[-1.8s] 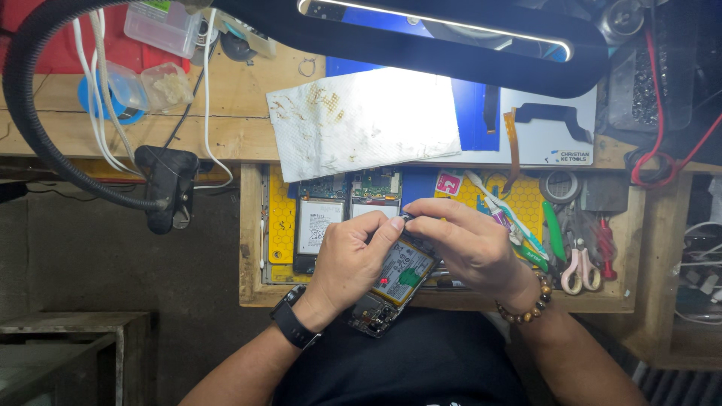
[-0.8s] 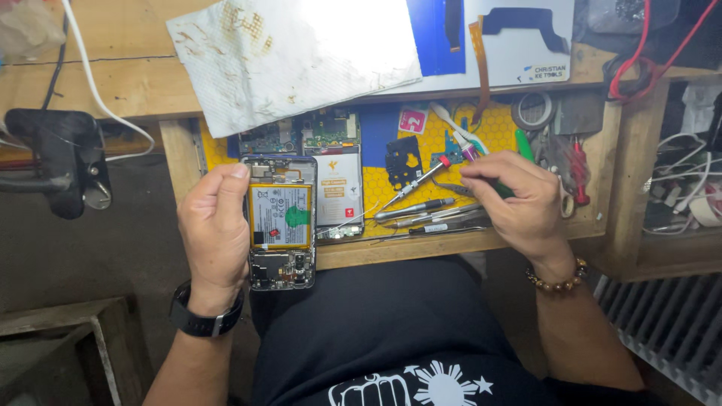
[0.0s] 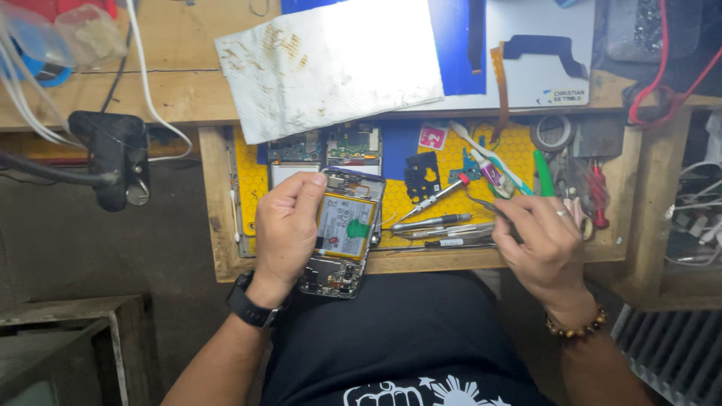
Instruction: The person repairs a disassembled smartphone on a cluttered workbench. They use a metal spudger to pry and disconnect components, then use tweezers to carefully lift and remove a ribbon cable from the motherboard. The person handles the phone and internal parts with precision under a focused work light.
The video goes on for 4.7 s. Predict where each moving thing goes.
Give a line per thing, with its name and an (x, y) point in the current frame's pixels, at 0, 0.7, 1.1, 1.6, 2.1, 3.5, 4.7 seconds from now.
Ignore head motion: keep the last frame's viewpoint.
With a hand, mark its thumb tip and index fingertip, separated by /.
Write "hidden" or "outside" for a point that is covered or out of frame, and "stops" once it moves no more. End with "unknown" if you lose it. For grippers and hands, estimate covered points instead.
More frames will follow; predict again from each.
opened smartphone with exposed battery: (343, 233) (356, 238) stops
curved metal tweezers: (492, 209) (399, 199) (388, 188) (387, 186) (387, 187) (388, 190) (393, 192)
left hand: (320, 177)/(334, 186) (339, 180)/(350, 170) (344, 183)/(355, 169) (345, 183)/(359, 173) (345, 183)/(359, 172) (346, 184)/(361, 176) (349, 186)/(358, 194)
right hand: (500, 219)/(500, 203) (400, 199)/(398, 178) (392, 200)/(390, 181) (391, 200)/(390, 181) (398, 200)/(391, 182) (400, 201)/(391, 182) (396, 196)/(396, 178)

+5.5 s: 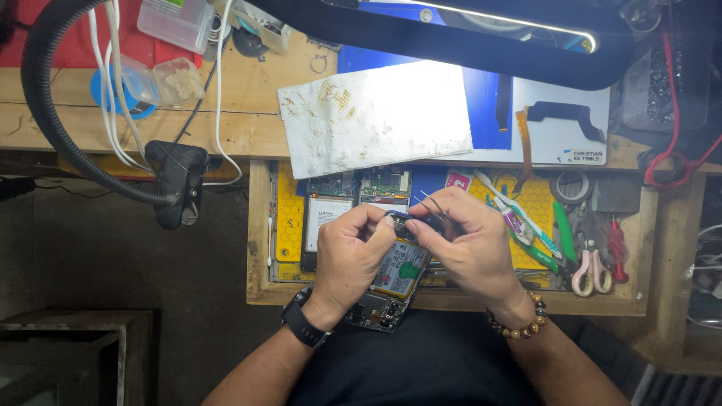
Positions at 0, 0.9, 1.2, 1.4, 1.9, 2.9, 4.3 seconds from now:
curved metal tweezers: (441, 214) (428, 231) (431, 228) (431, 228) (430, 232) (433, 229) (425, 231)
left hand: (392, 219)/(396, 230) (391, 218)/(396, 223) (391, 221)/(399, 216) (392, 221)/(401, 217) (390, 220)/(394, 230) (384, 234)/(400, 220) (384, 227)/(391, 231)

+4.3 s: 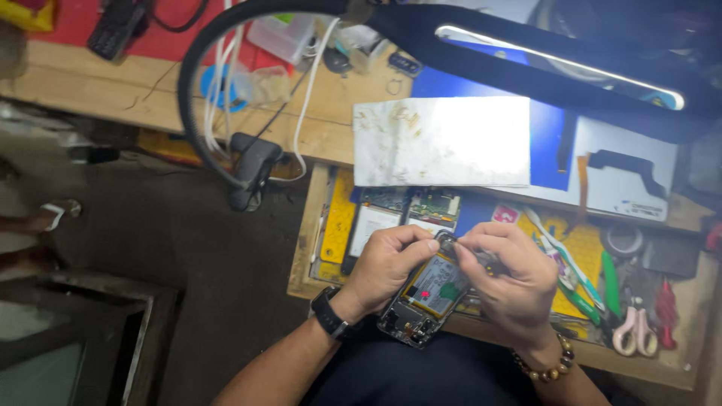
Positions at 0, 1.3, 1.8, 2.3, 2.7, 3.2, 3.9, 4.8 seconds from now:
opened smartphone with exposed battery: (431, 290) (439, 287) (433, 286) (429, 281) (429, 273) (440, 292) (470, 297) (459, 300)
curved metal tweezers: (478, 255) (482, 251) (475, 245) (481, 231) (485, 208) (487, 252) (527, 266) (541, 263)
left hand: (434, 245)/(440, 250) (439, 243)/(445, 247) (431, 242)/(438, 243) (421, 239)/(424, 233) (417, 235)/(419, 231) (437, 248)/(447, 246) (471, 255)/(478, 257) (469, 247)/(474, 252)
right hand: (459, 246)/(464, 237) (462, 247)/(468, 237) (457, 241)/(460, 232) (449, 228)/(454, 226) (453, 215)/(457, 214) (466, 248)/(471, 239) (499, 257)/(508, 250) (506, 250)/(508, 243)

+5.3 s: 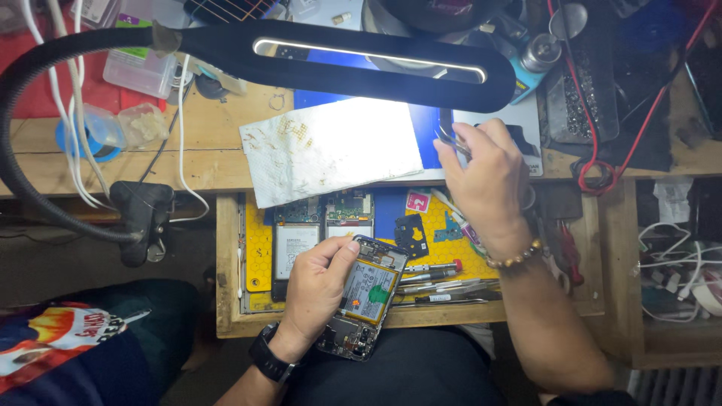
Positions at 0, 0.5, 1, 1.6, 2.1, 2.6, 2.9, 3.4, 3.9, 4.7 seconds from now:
opened smartphone with exposed battery: (365, 298) (364, 296) (366, 298) (362, 297) (364, 297) (364, 296) (363, 296) (362, 295) (361, 296) (371, 280)
curved metal tweezers: (456, 142) (447, 143) (468, 156) (458, 162) (455, 161) (449, 176) (379, 177) (481, 202) (492, 172) (427, 220)
short black ribbon cable: (446, 120) (446, 120) (446, 120) (444, 116) (442, 112) (433, 114) (363, 115) (354, 123) stops
orange ribbon cable: (426, 160) (426, 160) (426, 160) (426, 160) (426, 160) (426, 160) (426, 160) (467, 159) (446, 143) (360, 113)
left hand: (355, 244)/(367, 246) (354, 243)/(368, 246) (356, 244)/(367, 248) (355, 243)/(366, 246) (353, 244)/(365, 246) (354, 244)/(365, 248) (352, 244)/(363, 244) (353, 242)/(365, 244) (353, 243)/(365, 245) (345, 234)/(358, 223)
right hand: (439, 145)/(454, 125) (436, 146)/(444, 126) (449, 157)/(446, 114) (447, 146)/(440, 127) (449, 151)/(440, 128) (451, 157)/(445, 132) (391, 168)/(375, 142) (459, 187)/(483, 176) (459, 163)/(468, 153) (391, 229)/(389, 212)

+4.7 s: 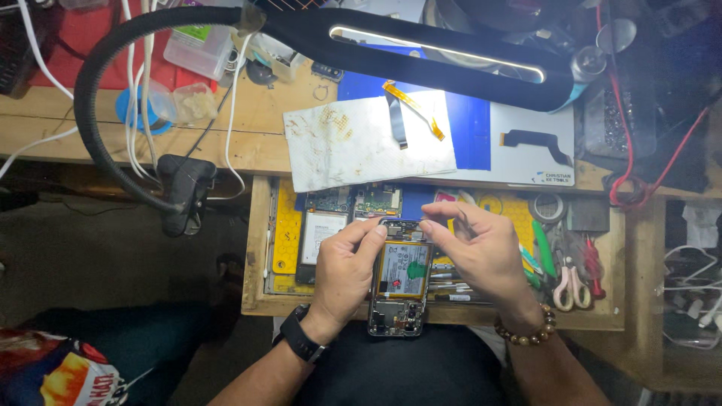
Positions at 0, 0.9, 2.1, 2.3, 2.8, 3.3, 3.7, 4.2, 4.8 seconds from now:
curved metal tweezers: (463, 223) (446, 238) (442, 231) (439, 229) (420, 252) stops
left hand: (382, 229)/(394, 220) (388, 243)/(400, 234) (390, 241)/(392, 239) (386, 239)/(387, 239) stops
right hand: (425, 229)/(424, 213) (413, 235)/(408, 233) (406, 239)/(399, 235) (415, 239)/(413, 218) (426, 265)/(423, 250) (415, 264)/(413, 250) stops

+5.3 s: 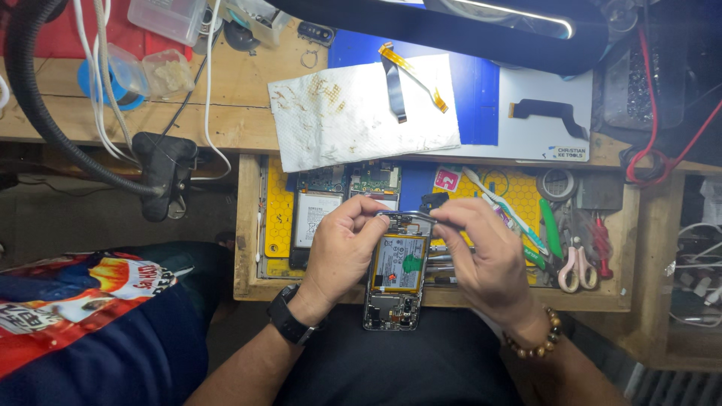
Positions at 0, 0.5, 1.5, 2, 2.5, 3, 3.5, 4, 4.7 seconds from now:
curved metal tweezers: (429, 219) (421, 229) (418, 238) (416, 236) (416, 244) (430, 236) (444, 211) (445, 211) (444, 202)
left hand: (386, 218)/(391, 216) (396, 219)/(401, 215) (394, 217)/(400, 213) (397, 218)/(401, 214) (395, 218)/(399, 216) (396, 222)/(397, 220) (397, 223)/(401, 219) (399, 222)/(403, 218) (401, 221)/(407, 217)
right hand: (438, 225)/(437, 213) (421, 227)/(409, 209) (410, 231)/(412, 213) (404, 224)/(416, 214) (410, 229)/(411, 215) (414, 226)/(416, 213) (416, 222)/(415, 213) (412, 225)/(416, 214) (408, 223)/(413, 218)

